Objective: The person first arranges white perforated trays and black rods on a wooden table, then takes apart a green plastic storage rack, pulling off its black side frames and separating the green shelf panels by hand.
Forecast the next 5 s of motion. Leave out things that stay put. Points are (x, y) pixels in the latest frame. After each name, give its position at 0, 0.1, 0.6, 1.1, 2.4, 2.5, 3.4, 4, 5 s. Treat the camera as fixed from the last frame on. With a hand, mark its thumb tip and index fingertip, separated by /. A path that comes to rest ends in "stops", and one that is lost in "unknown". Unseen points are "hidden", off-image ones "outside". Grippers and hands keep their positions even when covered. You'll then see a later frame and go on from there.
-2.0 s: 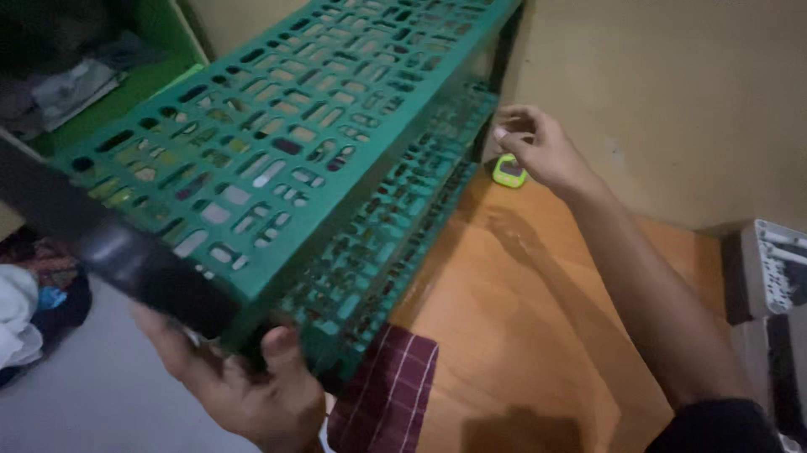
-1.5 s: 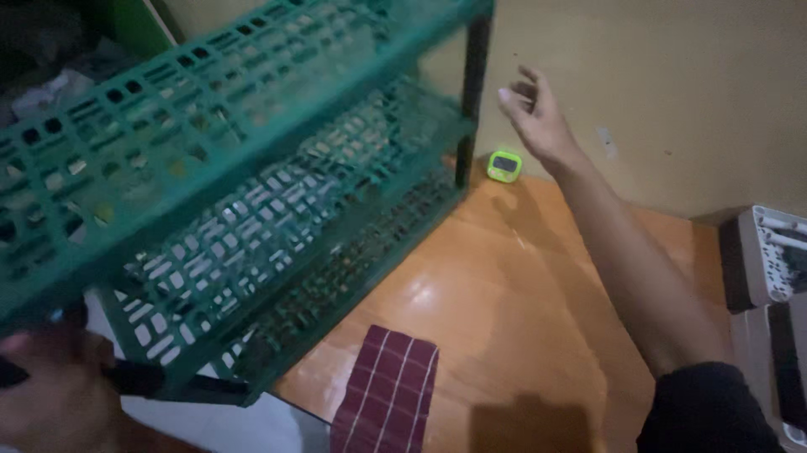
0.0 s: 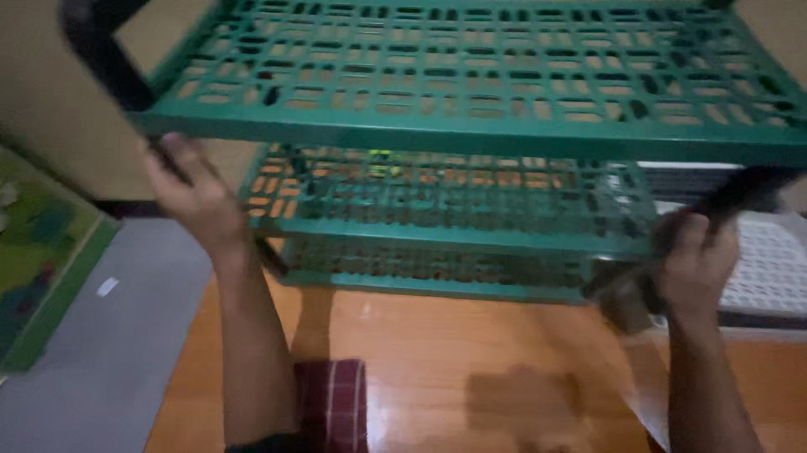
green shelf with black handles: (467, 69) (457, 82) (427, 98) (421, 90) (442, 73) (439, 72) (493, 71) (440, 64) (446, 63)
green two-tier rack section: (448, 201) (449, 206) (424, 223) (431, 216) (442, 196) (441, 197) (446, 216) (422, 208) (422, 208)
left hand: (171, 140)/(159, 126) (245, 181)/(192, 159) (611, 294)/(630, 247) (607, 294)/(627, 249) (587, 284)/(640, 245) (582, 286)/(640, 246) (182, 194)/(195, 171) (223, 212)/(243, 198) (235, 215)/(235, 196)
right hand: (695, 216)/(686, 214) (700, 214)/(687, 210) (683, 208)/(686, 224) (690, 197)/(690, 212) (787, 203)/(721, 202) (787, 207)/(717, 206) (433, 272)/(441, 214) (451, 262)/(430, 209) (460, 248)/(434, 212)

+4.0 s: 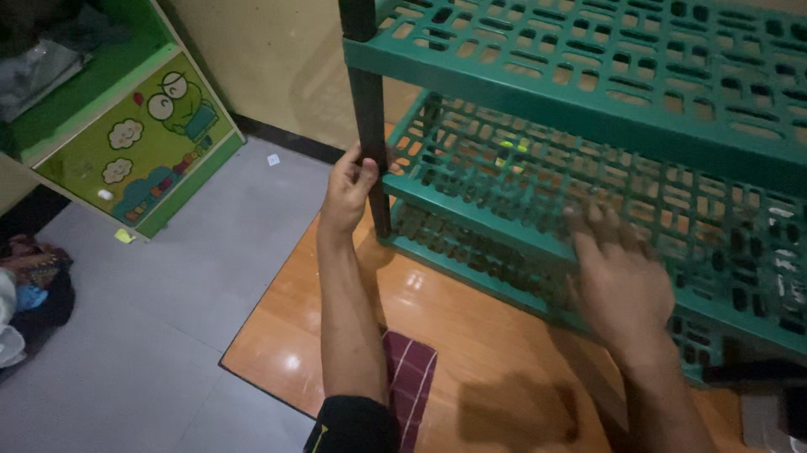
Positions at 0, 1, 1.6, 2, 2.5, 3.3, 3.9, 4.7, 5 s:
green shelf with black handles: (618, 63) (626, 62) (641, 47) (629, 70) (617, 90) (649, 130) (647, 131) (603, 90) (583, 96)
green two-tier rack section: (593, 208) (593, 208) (593, 208) (593, 208) (593, 208) (627, 225) (678, 239) (693, 214) (685, 208)
left hand: (372, 160)/(386, 153) (380, 166)/(381, 149) (371, 147)/(379, 154) (372, 114)/(380, 88) (414, 102)/(415, 93) (419, 171)/(428, 152) (712, 313)/(739, 267) (649, 339)/(689, 302) (645, 346)/(684, 298)
right hand: (574, 271)/(572, 211) (590, 260)/(577, 215) (591, 266)/(578, 213) (586, 279)/(574, 222) (590, 286)/(580, 228) (583, 284)/(579, 226) outside outside outside

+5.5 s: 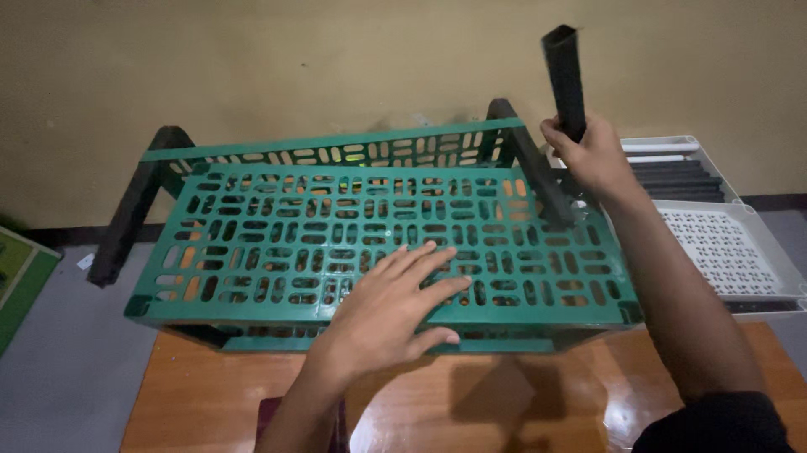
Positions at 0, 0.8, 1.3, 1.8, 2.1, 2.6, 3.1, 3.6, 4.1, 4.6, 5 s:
green two-tier rack section: (381, 243) (355, 281) (326, 349) (307, 384) (228, 366) (162, 337) (134, 350) (97, 370) outside outside outside
black plastic post: (567, 94) (556, 110) (573, 109) (575, 99) (573, 115) (473, 239) (464, 247) (454, 255) stops
maroon checked cloth: (271, 423) (271, 423) (271, 423) (271, 423) (271, 423) (271, 423) (271, 423) (271, 423) (271, 423) (271, 423) outside
left hand: (455, 343)/(466, 279) (418, 384)/(429, 307) outside/(404, 394) outside/(385, 443) outside/(299, 385) (227, 374)/(211, 335) (174, 367)/(177, 357) (0, 384)/outside outside outside/(58, 424) outside
right hand: (542, 129)/(549, 130) (535, 143)/(533, 141) (540, 142)/(538, 139) (550, 135)/(552, 136) (550, 135)/(551, 135) (480, 254)/(492, 232) (416, 233)/(404, 195) (329, 378)/(298, 302) outside/(186, 367) outside/(210, 445) outside

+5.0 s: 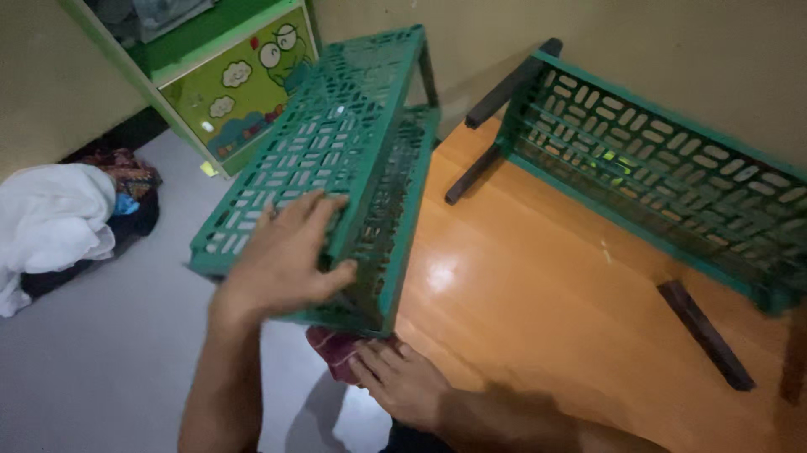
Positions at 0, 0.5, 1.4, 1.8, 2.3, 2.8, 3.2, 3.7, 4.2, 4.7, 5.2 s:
green shelf with black handles: (662, 174) (662, 174) (662, 174) (662, 174) (662, 174) (662, 174) (662, 174) (650, 168) (646, 164) (637, 173) (646, 160)
green two-tier rack section: (325, 157) (318, 156) (343, 166) (347, 172) (374, 166) stops
black plastic post: (706, 335) (706, 335) (706, 335) (706, 335) (706, 335) (706, 335) (707, 304) outside (794, 359) (777, 337) outside
maroon checked cloth: (343, 355) (399, 342) (446, 304) (451, 299) (477, 318) (557, 337) stops
left hand: (353, 272)/(339, 194) (261, 191)/(275, 148) (330, 250)/(324, 235) (380, 186)/(371, 175) (375, 156)/(368, 149) (700, 209)/(721, 177) (801, 189)/outside (761, 187)/(794, 171) (778, 192)/(798, 161) outside outside
right hand: (379, 390)/(360, 360) (450, 349)/(439, 329) (482, 324)/(478, 298) (427, 317)/(425, 268) (453, 338)/(456, 287) (734, 305)/(767, 292) (695, 311)/(718, 296) outside/(803, 300) (785, 325)/(792, 324) (775, 311)/(791, 305) outside

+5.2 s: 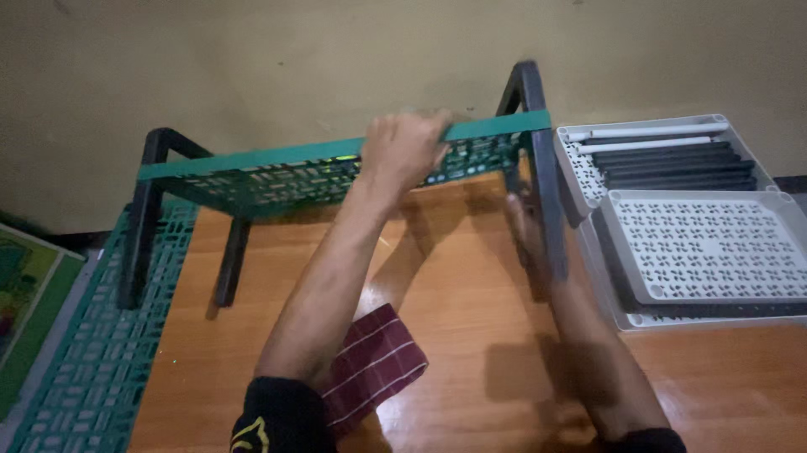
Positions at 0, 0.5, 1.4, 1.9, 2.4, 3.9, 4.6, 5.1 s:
green shelf with black handles: (347, 170) (368, 227) (383, 243) (373, 231) (421, 208) (426, 211) (425, 219) (418, 215)
left hand: (447, 140)/(450, 123) (467, 295)/(466, 280) (368, 350)/(365, 313) (139, 323)/(129, 304) (217, 353)/(220, 328) (210, 230)/(246, 230) (181, 215)/(207, 208) (169, 209)/(209, 207)
right hand: (511, 197)/(530, 172) (533, 195)/(518, 191) (588, 241)/(577, 194) (589, 209)/(569, 184) (421, 284)/(427, 232) (420, 298)/(425, 246) (416, 305)/(415, 249) (403, 303)/(405, 249)

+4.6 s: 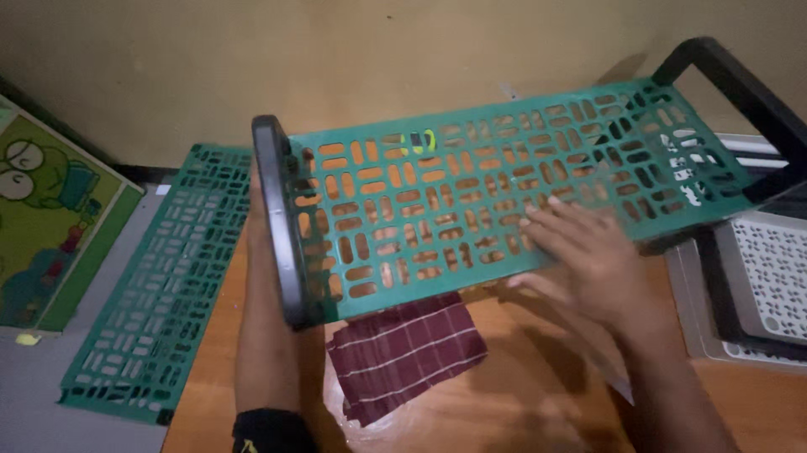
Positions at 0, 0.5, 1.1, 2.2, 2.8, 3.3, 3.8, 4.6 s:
green shelf with black handles: (504, 195) (497, 190) (462, 187) (464, 178) (444, 184) (427, 197) (413, 195) (416, 194)
left hand: (268, 146)/(290, 144) (261, 138)/(294, 144) (450, 210)/(410, 141) (575, 251)/(574, 211) (581, 250)/(577, 208) (631, 153)/(620, 145) (608, 154)/(595, 155) (613, 145)/(597, 147)
right hand: (511, 283)/(523, 224) (497, 278)/(511, 223) (461, 263)/(487, 198) (660, 223)/(712, 181) (675, 139)/(699, 121) (642, 143)/(652, 135) (620, 151)/(627, 137) (625, 149)/(636, 134)

